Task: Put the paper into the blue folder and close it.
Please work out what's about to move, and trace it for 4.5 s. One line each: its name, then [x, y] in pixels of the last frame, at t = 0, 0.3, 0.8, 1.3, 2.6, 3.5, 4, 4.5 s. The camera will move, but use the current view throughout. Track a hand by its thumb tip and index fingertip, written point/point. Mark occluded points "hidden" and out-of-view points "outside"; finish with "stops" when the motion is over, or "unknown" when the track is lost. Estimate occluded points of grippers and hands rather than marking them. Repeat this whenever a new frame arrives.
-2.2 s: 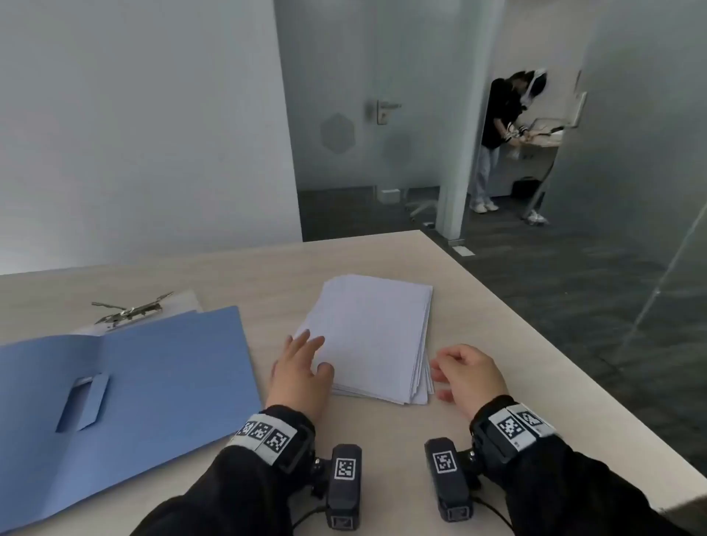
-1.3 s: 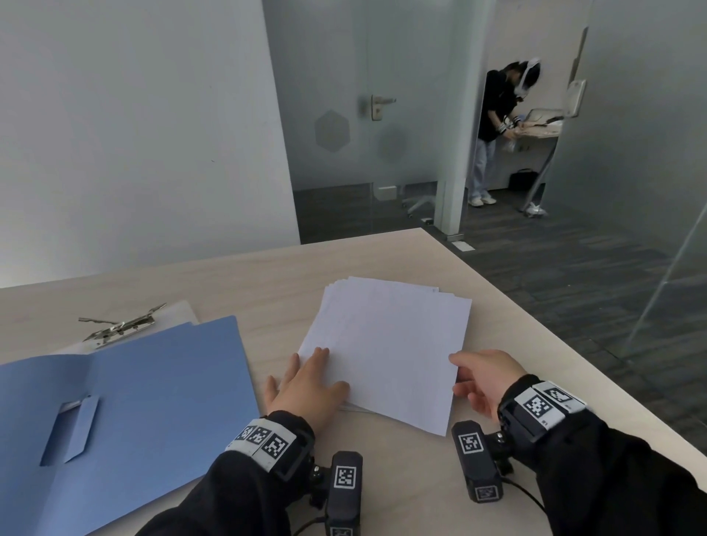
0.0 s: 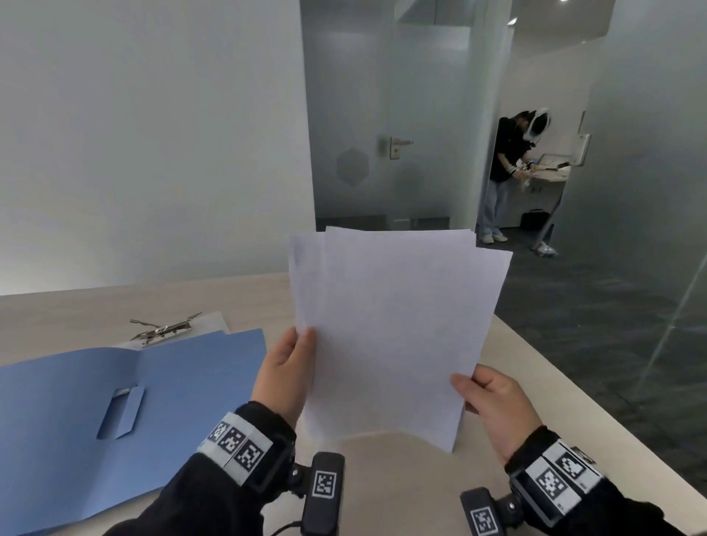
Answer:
bunch of white paper sheets: [393, 337] [393, 349] [374, 359] [237, 387] [189, 397] hidden hidden hidden
blue folder: [130, 418] [130, 418] [130, 418] [130, 418] [160, 403] [232, 373] [280, 362] [274, 366]
left hand: [312, 330]/[329, 331] [325, 355]/[338, 347] [306, 386]/[321, 381] [66, 458]/[82, 448] [97, 424]/[102, 417] [143, 436]/[143, 399] [142, 392]/[146, 388] [147, 385]/[122, 413]
right hand: [454, 378]/[441, 374] [448, 384]/[438, 375] [427, 394]/[413, 382] [295, 395]/[282, 399] [239, 399]/[233, 397] [285, 378]/[284, 369] [328, 383]/[316, 366] [335, 383]/[317, 368]

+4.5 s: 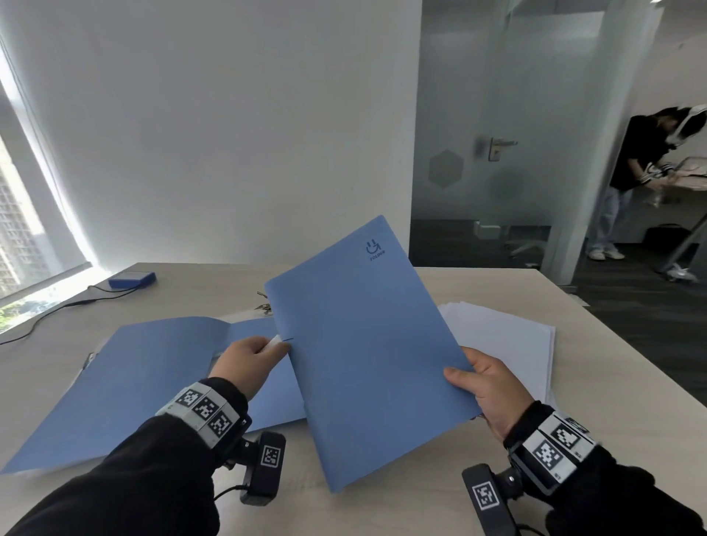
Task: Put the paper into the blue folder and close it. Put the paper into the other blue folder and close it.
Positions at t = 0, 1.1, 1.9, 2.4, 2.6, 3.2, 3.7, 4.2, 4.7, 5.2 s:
blue folder: [370, 351] [372, 357] [383, 306] stops
bunch of white paper sheets: hidden hidden hidden [488, 360] [488, 360] [501, 369] [510, 373] [519, 375] [523, 374] [545, 389]
left hand: [286, 343]/[267, 363] [306, 352]/[312, 354] [309, 373]/[315, 375] [397, 378]/[411, 379] [443, 374]/[457, 365] [450, 383]/[444, 355] [455, 387]/[446, 354] [454, 389]/[451, 361] [456, 382]/[453, 356] [452, 383]/[441, 361]
right hand: [446, 372]/[430, 355] [451, 372]/[438, 361] [426, 314]/[421, 321] [550, 366]/[538, 364] [582, 391]/[572, 388] [591, 401]/[576, 402] [581, 395]/[568, 398] [573, 395]/[568, 401] [562, 403]/[565, 409] [609, 433]/[604, 435]

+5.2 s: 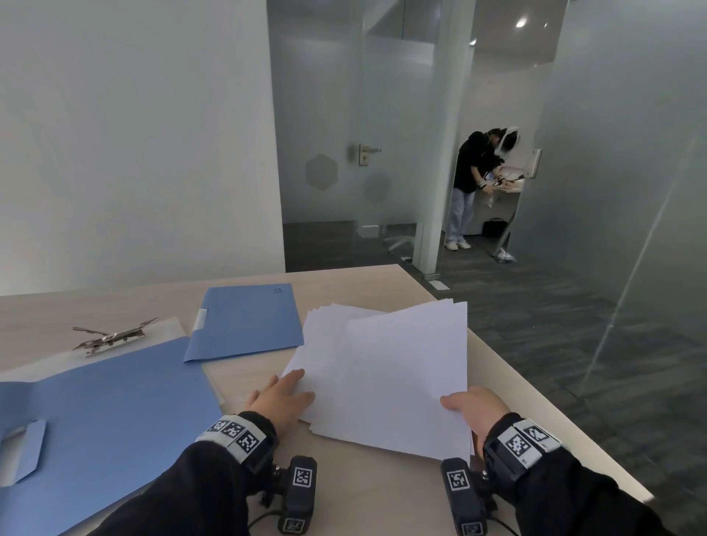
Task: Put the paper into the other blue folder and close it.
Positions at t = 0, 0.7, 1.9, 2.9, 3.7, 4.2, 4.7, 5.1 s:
blue folder: [94, 433] [94, 433] [94, 433] outside [142, 415] [154, 396] [212, 373] [282, 368]
bunch of white paper sheets: [394, 378] [379, 353] [204, 390] [115, 414] [170, 462] [193, 459] hidden hidden
left hand: [310, 392]/[303, 371] [315, 359]/[325, 348] [116, 433]/[133, 432] outside outside [30, 453]/[37, 411] [108, 414]/[107, 379] [159, 389]/[158, 408]
right hand: [442, 406]/[439, 408] [423, 393]/[415, 383] [266, 398]/[252, 394] [177, 410]/[169, 410] [166, 403]/[162, 401] [206, 380]/[204, 388] [266, 392]/[253, 386] [344, 374]/[327, 365]

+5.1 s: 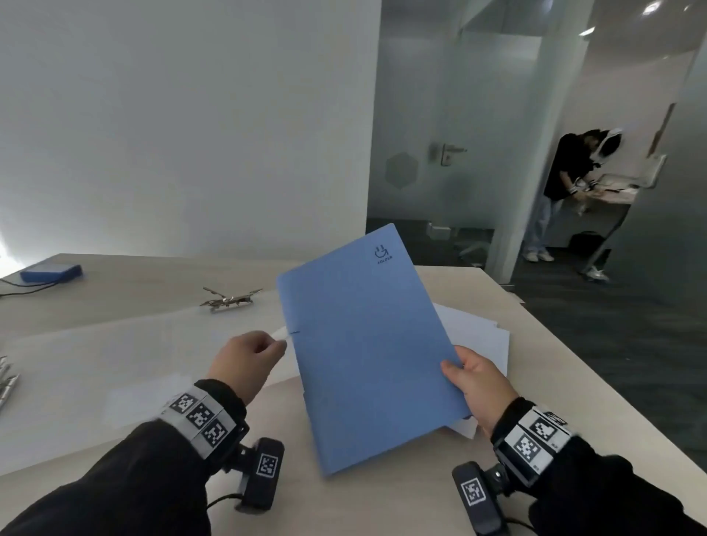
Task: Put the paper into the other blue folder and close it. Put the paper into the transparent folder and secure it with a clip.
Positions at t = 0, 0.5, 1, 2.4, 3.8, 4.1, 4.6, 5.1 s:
blue folder: [370, 349] [369, 367] [342, 368] [337, 300] stops
bunch of white paper sheets: hidden hidden [458, 342] [458, 342] [449, 383] [454, 381] [463, 379] [465, 377]
left hand: [281, 345]/[279, 361] [285, 351]/[283, 371] [286, 358]/[291, 352] [301, 369]/[310, 373] [413, 376]/[402, 350] [413, 379]/[405, 350] [415, 379]/[406, 351] [399, 367]/[391, 351]
right hand: [440, 362]/[424, 351] [447, 368]/[430, 358] [410, 371]/[395, 362] [388, 312]/[387, 318] [520, 384]/[510, 390] [509, 382]/[508, 389] [512, 393]/[515, 398] [530, 403]/[523, 399]

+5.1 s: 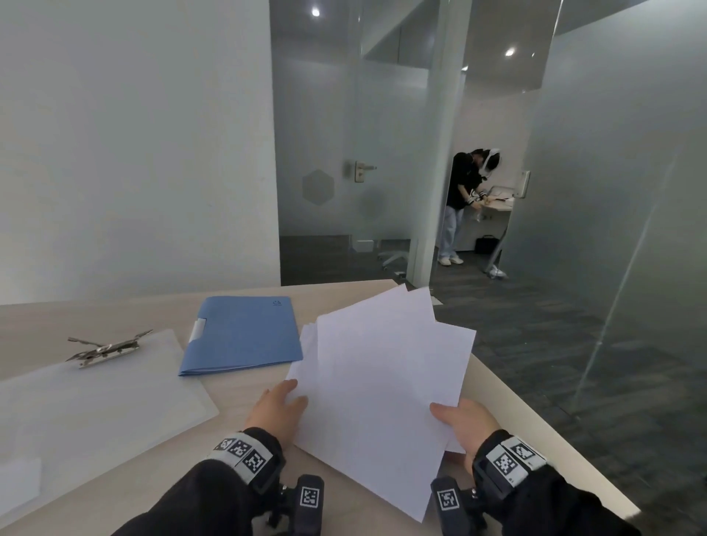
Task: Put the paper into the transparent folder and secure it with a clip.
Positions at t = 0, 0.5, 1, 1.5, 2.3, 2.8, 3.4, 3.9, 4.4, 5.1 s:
bunch of white paper sheets: [378, 392] [343, 364] [351, 367] [352, 372] [235, 388] [90, 388] outside outside outside outside
transparent folder with metal clips: [88, 418] [88, 418] [88, 418] [88, 418] outside outside [92, 454] stops
left hand: [304, 398]/[298, 381] [285, 339]/[297, 334] [280, 342]/[292, 340] [298, 384]/[302, 380] [50, 444]/[36, 440] outside outside outside outside outside
right hand: [430, 410]/[425, 407] [404, 382]/[400, 371] [404, 366]/[390, 364] [379, 393]/[377, 387] [288, 410]/[273, 406] [154, 414]/[143, 415] outside outside outside outside

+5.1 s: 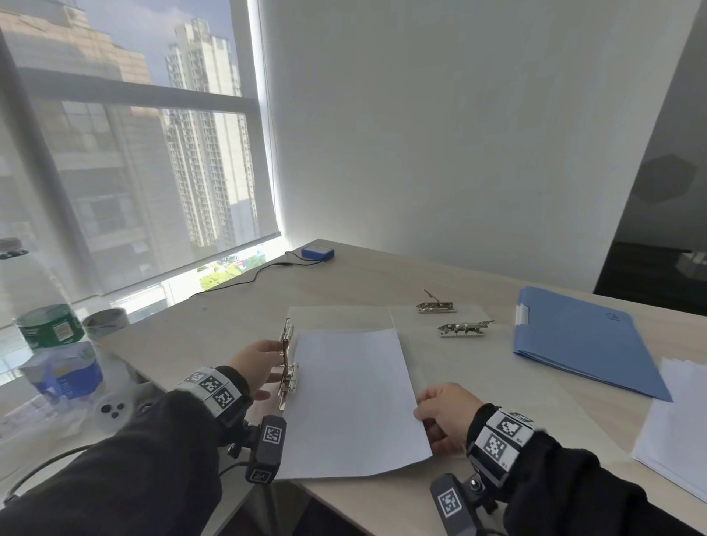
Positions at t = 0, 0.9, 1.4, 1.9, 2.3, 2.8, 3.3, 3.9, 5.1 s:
bunch of white paper sheets: [351, 401] [348, 401] [350, 401] [353, 402] [389, 395] [389, 395] hidden hidden hidden
bunch of white paper sheets: [677, 429] [677, 429] [677, 429] [677, 429] [677, 429] [677, 429] outside outside outside
left hand: [281, 358]/[289, 348] [275, 370]/[285, 371] [284, 397]/[278, 390] [286, 395]/[278, 387] [394, 365]/[399, 369] [677, 454]/[692, 457] outside/[697, 454] outside outside
right hand: [424, 419]/[414, 414] [420, 416]/[410, 414] [418, 416]/[408, 412] [419, 402]/[414, 406] [560, 407]/[545, 409] outside outside outside outside

